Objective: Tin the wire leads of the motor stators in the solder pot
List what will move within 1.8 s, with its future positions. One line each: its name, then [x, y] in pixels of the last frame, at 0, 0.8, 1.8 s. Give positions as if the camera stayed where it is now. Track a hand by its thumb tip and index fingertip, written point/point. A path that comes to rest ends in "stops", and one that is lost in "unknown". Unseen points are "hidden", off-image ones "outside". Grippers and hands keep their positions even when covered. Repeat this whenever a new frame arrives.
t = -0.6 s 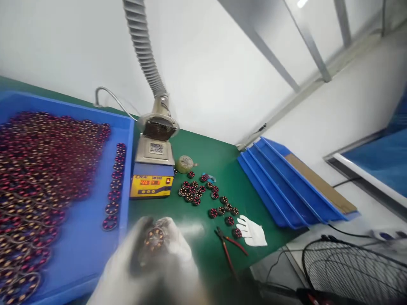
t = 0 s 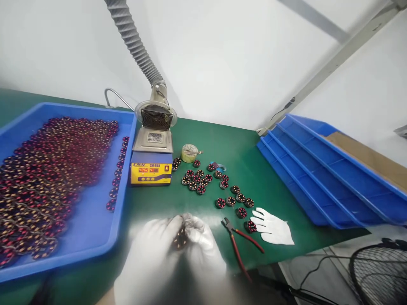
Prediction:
motor stator with copper windings: [180, 237] [177, 239] [172, 252]
red-handled wire cutters: [232, 232] [230, 229] [188, 245]
left hand: [181, 237]/[182, 219] [182, 247]/[180, 229] [169, 269]/[178, 244]
right hand: [189, 226]/[189, 219] [229, 230]/[236, 220] [186, 253]/[179, 251]

